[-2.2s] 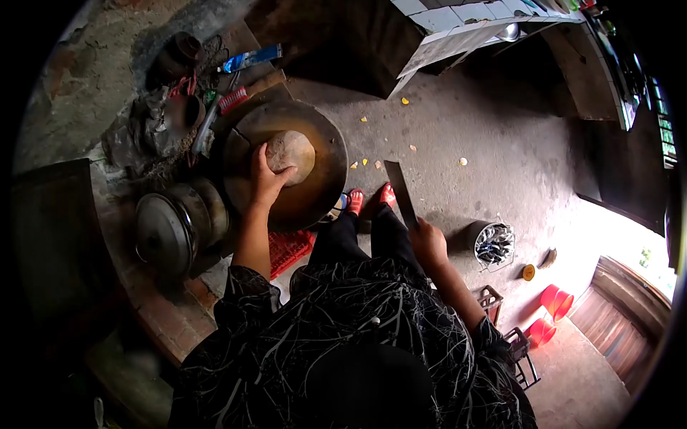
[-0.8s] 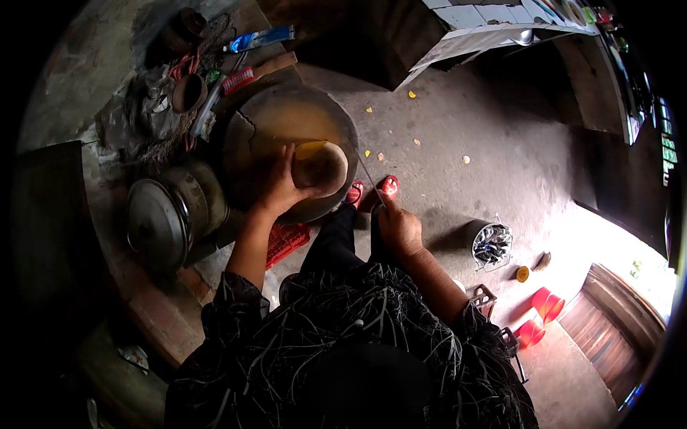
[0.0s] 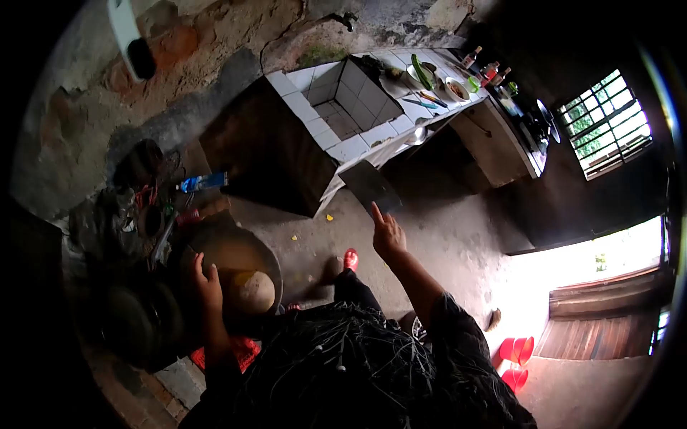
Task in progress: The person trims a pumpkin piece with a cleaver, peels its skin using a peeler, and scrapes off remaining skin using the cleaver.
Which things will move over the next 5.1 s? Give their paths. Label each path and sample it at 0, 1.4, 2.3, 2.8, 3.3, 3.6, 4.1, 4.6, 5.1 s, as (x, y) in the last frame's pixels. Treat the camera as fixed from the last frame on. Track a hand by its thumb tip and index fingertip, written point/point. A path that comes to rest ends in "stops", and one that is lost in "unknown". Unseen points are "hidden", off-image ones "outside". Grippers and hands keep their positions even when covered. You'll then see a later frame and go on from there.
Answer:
pumpkin piece: (252, 292) (252, 292) (254, 291) (265, 293) (269, 288) stops
cleaver with wooden handle: (370, 191) (346, 145) stops
orange peeler: (430, 99) (459, 107) (350, 287) (295, 299) (286, 303) (288, 300) (332, 302) (289, 294) (281, 292)
left hand: (212, 266)/(201, 253) (289, 316)/(266, 316) (259, 305)/(232, 279) (269, 307)/(247, 282) (272, 302)/(253, 273) stops
right hand: (379, 230)/(375, 205) (441, 135)/(443, 135) (358, 297)/(360, 301) (298, 308)/(301, 306) (285, 309)/(291, 307) (282, 307)/(288, 305) (327, 307)/(326, 314) (284, 305)/(291, 306) (282, 300)/(291, 300)

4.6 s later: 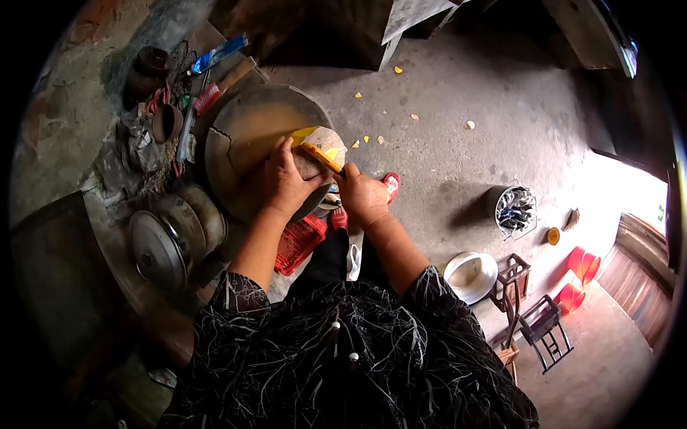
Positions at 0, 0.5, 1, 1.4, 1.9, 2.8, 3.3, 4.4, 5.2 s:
orange peeler: (324, 159) (324, 156) (445, 178) (316, 144) (406, 137) (331, 139) (374, 142) (390, 170) (376, 159)
left hand: (326, 176)/(291, 136) (325, 176)/(289, 136) (326, 173)/(286, 132) (327, 173)/(277, 142) (322, 175)/(280, 142) (329, 172)/(297, 126) stops
right hand: (339, 178)/(349, 177) (333, 171)/(347, 168) (434, 189)/(437, 185) (328, 158)/(342, 154) (404, 150)/(407, 152) (339, 155)/(351, 156) (375, 157)/(379, 165) (386, 180)/(385, 187) (376, 168)/(377, 177)

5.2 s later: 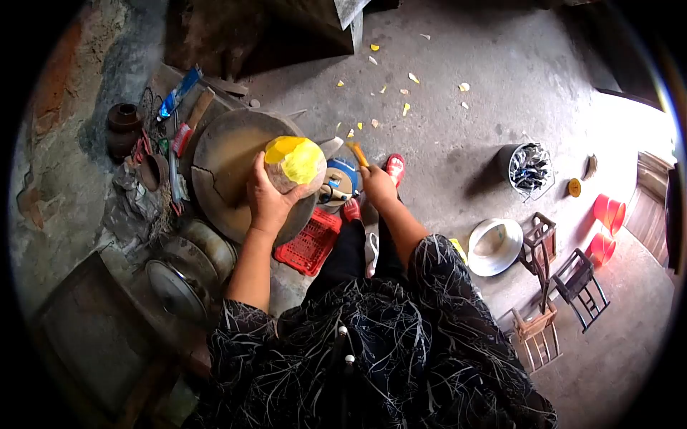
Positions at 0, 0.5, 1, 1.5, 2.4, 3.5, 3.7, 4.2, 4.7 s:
orange peeler: (360, 156) (342, 147) (319, 113) (301, 157) (336, 139) (297, 127) (295, 126) (310, 112) (308, 159)
left hand: (306, 185)/(262, 152) (286, 201)/(273, 151) (303, 174)/(255, 155) (303, 178)/(256, 151) stops
right hand: (361, 165)/(366, 173) (331, 171)/(330, 173) (323, 138)/(333, 134) (317, 169)/(327, 166) (341, 154)/(348, 157) (316, 133)/(322, 132) (310, 132)/(317, 131) (318, 124)/(320, 134) (320, 175)/(328, 171)

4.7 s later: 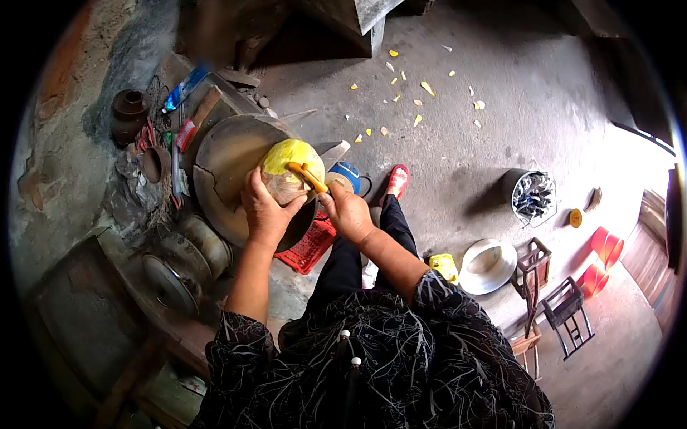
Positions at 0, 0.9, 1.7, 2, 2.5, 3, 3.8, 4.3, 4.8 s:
pumpkin piece: (292, 171) (293, 170) (293, 171) (292, 171) (288, 187) (293, 184) stops
orange peeler: (310, 178) (349, 153) (351, 156) (337, 151) (303, 138) (295, 192) (301, 184) (367, 157) (356, 164)
left hand: (302, 197)/(260, 166) (300, 199)/(258, 166) (301, 202)/(259, 170) (301, 195)/(258, 164) (303, 218)/(252, 197) (308, 210)/(263, 174) (299, 209)/(261, 164) stops
right hand: (321, 196)/(329, 192) (352, 168)/(353, 176) (355, 166)/(358, 173) (330, 177)/(330, 184) (309, 160)/(319, 158) (309, 209)/(322, 205) (312, 199)/(328, 197) (366, 172)/(371, 180) (355, 182)/(356, 186)

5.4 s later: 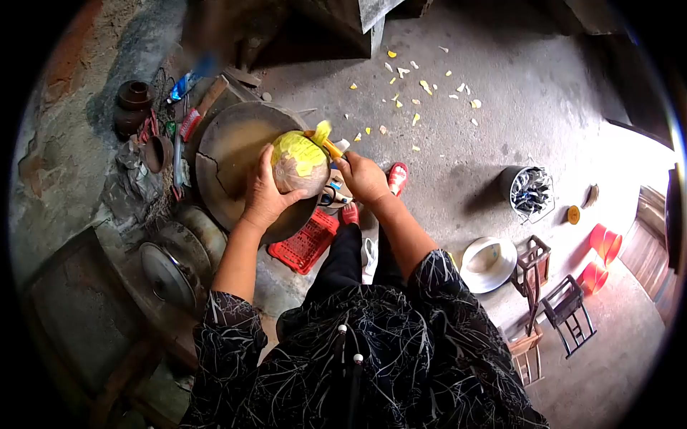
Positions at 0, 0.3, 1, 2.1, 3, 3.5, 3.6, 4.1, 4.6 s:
orange peeler: (327, 146) (352, 139) (369, 148) (335, 135) (327, 126) (325, 161) (306, 178) (396, 158) (362, 156)
left hand: (304, 193)/(270, 146) (302, 193)/(270, 146) (303, 193)/(270, 144) (305, 190)/(263, 149) (308, 191)/(262, 161) (306, 193)/(265, 152) stops
right hand: (334, 160)/(345, 166) (356, 154)/(359, 159) (372, 160)/(378, 170) (343, 153)/(357, 150) (327, 150)/(332, 155) (332, 182)/(342, 177) (316, 197)/(328, 192) (394, 175)/(398, 179) (364, 175)/(371, 180)

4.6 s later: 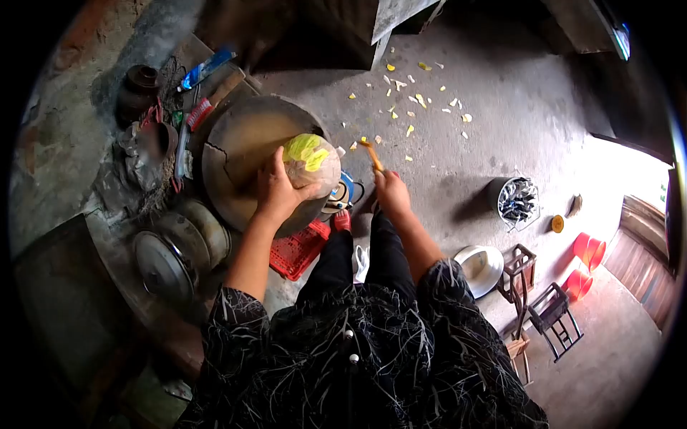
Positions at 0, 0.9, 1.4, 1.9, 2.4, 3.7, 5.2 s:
orange peeler: (372, 156) (376, 167) (382, 160) (347, 155) (345, 155) (323, 170) (357, 149)
left hand: (316, 186)/(280, 144) (323, 195)/(299, 143) (321, 193)/(299, 140) (324, 193)/(303, 142) (322, 194)/(299, 143) (326, 185)/(294, 142) (324, 186)/(293, 142)
right hand: (375, 173)/(379, 179) (377, 178)/(377, 187) (383, 170)/(383, 179) (356, 168)/(359, 175) (356, 171)/(356, 175) (333, 189)/(343, 185) (364, 165)/(366, 171)

